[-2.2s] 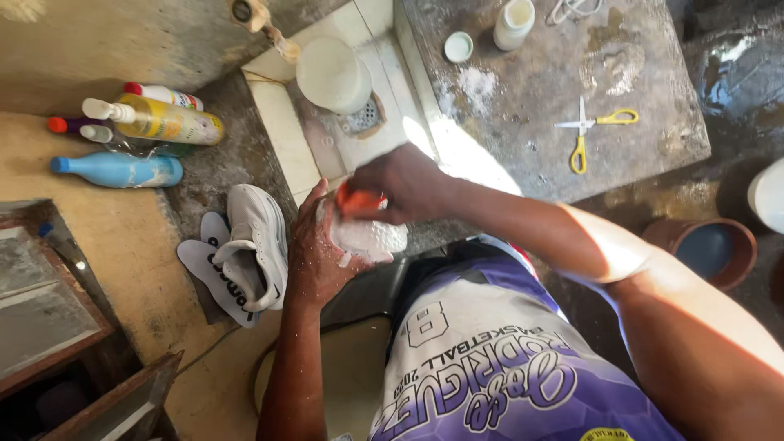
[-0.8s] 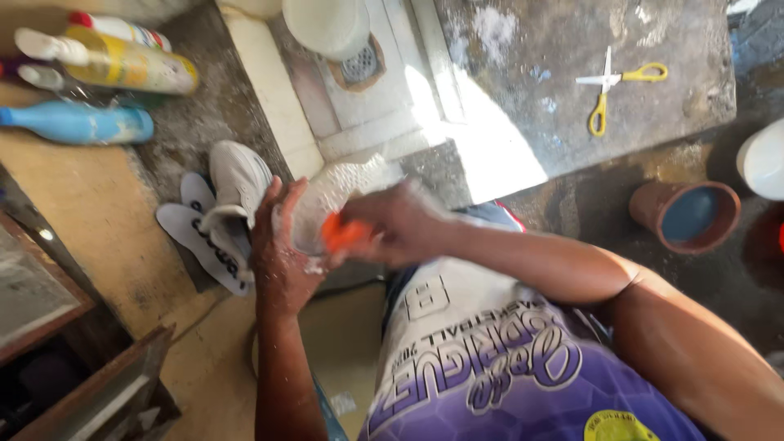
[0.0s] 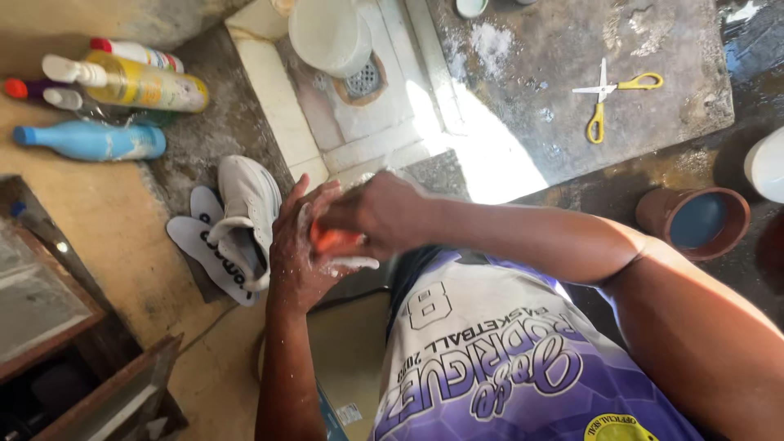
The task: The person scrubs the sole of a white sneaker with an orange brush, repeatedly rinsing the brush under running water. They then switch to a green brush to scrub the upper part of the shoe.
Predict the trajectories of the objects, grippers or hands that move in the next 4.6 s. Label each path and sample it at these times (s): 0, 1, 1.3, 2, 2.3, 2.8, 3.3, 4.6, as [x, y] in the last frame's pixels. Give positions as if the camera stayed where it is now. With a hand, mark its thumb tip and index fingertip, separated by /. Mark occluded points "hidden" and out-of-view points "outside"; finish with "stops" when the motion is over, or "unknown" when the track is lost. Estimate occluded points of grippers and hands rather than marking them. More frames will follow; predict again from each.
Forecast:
white sneaker: [337, 208] [361, 197] [364, 195] [359, 222] [353, 230] [351, 202] [352, 212] [346, 197]
orange scrub brush: [333, 236] [330, 244] [342, 241] [369, 222] [366, 176] [335, 230] [398, 188] [356, 117]
left hand: [365, 255]/[329, 188] [380, 256]/[347, 187] [392, 263]/[357, 180] [397, 264]/[357, 184] [377, 267]/[334, 194] [371, 262]/[323, 187] [361, 256]/[314, 188] [357, 239]/[296, 180]
right hand: [334, 251]/[334, 226] [343, 250]/[334, 205] [360, 236]/[345, 199] [378, 221]/[378, 199] [367, 207]/[373, 195] [353, 233]/[346, 205] [384, 207]/[380, 195] [350, 135]/[341, 128]

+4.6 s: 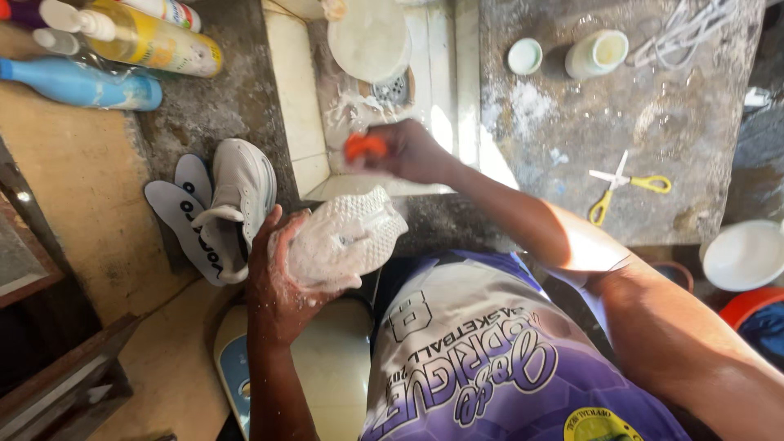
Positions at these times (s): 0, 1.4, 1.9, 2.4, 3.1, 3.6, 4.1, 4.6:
white sneaker: [347, 239] [373, 258] [362, 248] [374, 250] [374, 253] [374, 267] [372, 259] [408, 261]
orange scrub brush: [365, 147] [405, 215] [353, 262] [397, 249] [393, 205] [396, 211] [377, 190] [439, 225]
left hand: [353, 282]/[298, 216] [374, 291]/[329, 227] [389, 290]/[376, 233] [383, 278]/[349, 209] [374, 286]/[335, 217] [380, 298]/[345, 229] [375, 296]/[332, 237] [434, 311]/[411, 244]
right hand: [356, 166]/[347, 154] [381, 247]/[381, 228] [365, 279]/[361, 244] [386, 268]/[381, 248] [391, 217]/[389, 201] [369, 240]/[374, 219] [383, 210]/[385, 198] [438, 215]/[430, 226]

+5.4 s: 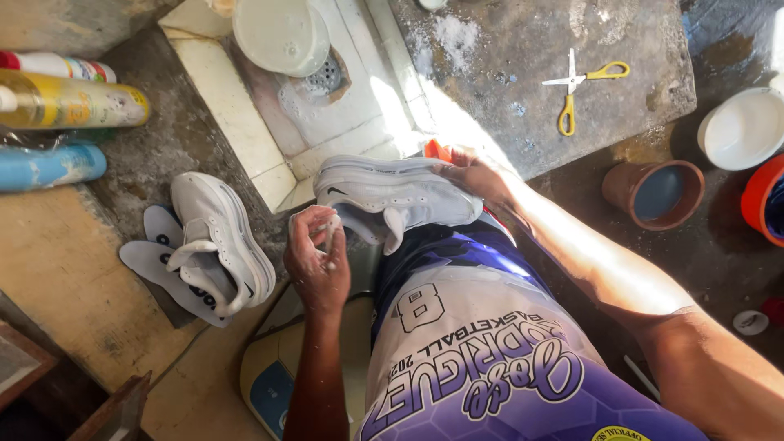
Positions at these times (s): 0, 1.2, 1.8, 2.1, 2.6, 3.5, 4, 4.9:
white sneaker: [394, 196] [427, 166] stops
orange scrub brush: [441, 154] [495, 113] [489, 105] [497, 101] [506, 88] [493, 68] [504, 71] [493, 82]
left hand: [343, 222]/[329, 209] [301, 173]/[290, 151] outside outside/[218, 6] outside outside/[286, 8] [265, 2]/[282, 13] outside
right hand: [435, 164]/[424, 159] [496, 122]/[498, 105] [491, 103]/[503, 86] [496, 100]/[510, 81] [497, 99]/[512, 76] [471, 71]/[484, 53] [490, 71]/[502, 59] [512, 103]/[518, 99]

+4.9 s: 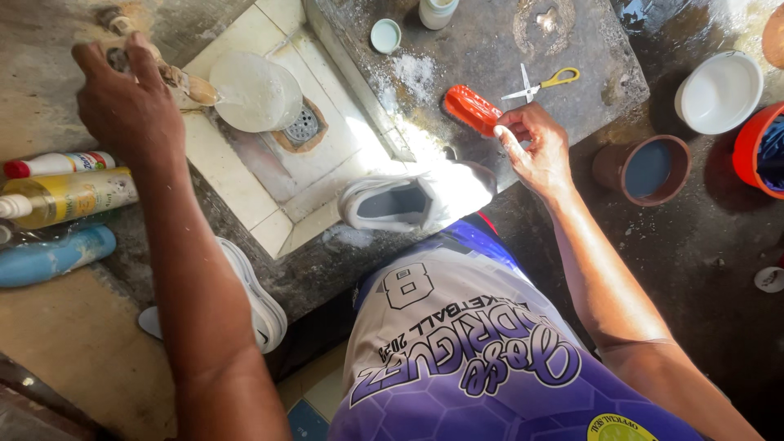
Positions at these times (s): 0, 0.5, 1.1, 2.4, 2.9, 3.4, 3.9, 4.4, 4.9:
white sneaker: [416, 198] [416, 198] [406, 203] [334, 268] [317, 287] [314, 295] [276, 328] [308, 300] [318, 277]
orange scrub brush: [475, 111] [460, 115] stops
green and white handled brush: hidden hidden hidden hidden hidden [62, 172] [324, 160] [285, 93] [363, 196]
metal tap handle: [119, 59] [104, 65] [115, 78] [115, 78] [115, 78] [115, 78] hidden hidden hidden
left hand: [138, 53]/[105, 48] [120, 82]/[117, 51] [390, 205]/[391, 209] [304, 274]/[319, 274] [293, 287]/[314, 270] [294, 295]/[315, 271] [323, 297]/[332, 298] [323, 287]/[337, 287] [302, 268]/[319, 262]
right hand: [497, 131]/[503, 125] [510, 154]/[516, 150] [483, 188]/[474, 173] [361, 172]/[354, 155] unknown

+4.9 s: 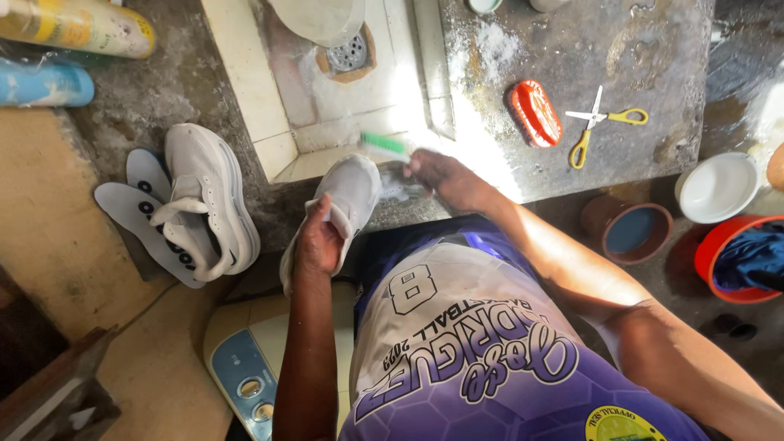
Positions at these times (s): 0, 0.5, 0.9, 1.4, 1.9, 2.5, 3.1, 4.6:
white sneaker: [336, 214] [338, 210] [339, 210] [337, 213] [322, 223] [314, 231] [307, 238] [344, 221]
green and white handled brush: [397, 151] [422, 115] [408, 126] [389, 162] [426, 156] [439, 149] [460, 163] [474, 158]
left hand: [321, 199]/[336, 199] [314, 194]/[336, 189] [310, 190]/[331, 186] [318, 192]/[334, 189] [360, 227]/[358, 222] [368, 243]/[363, 247] [346, 270]/[344, 265] [278, 235]/[311, 218]
right hand: [413, 163]/[405, 172] [434, 140]/[433, 145] [418, 140]/[422, 144] [415, 171]/[410, 163] [427, 189]/[436, 176] [442, 166]/[441, 170] [465, 178]/[464, 179] [487, 174]/[498, 163]

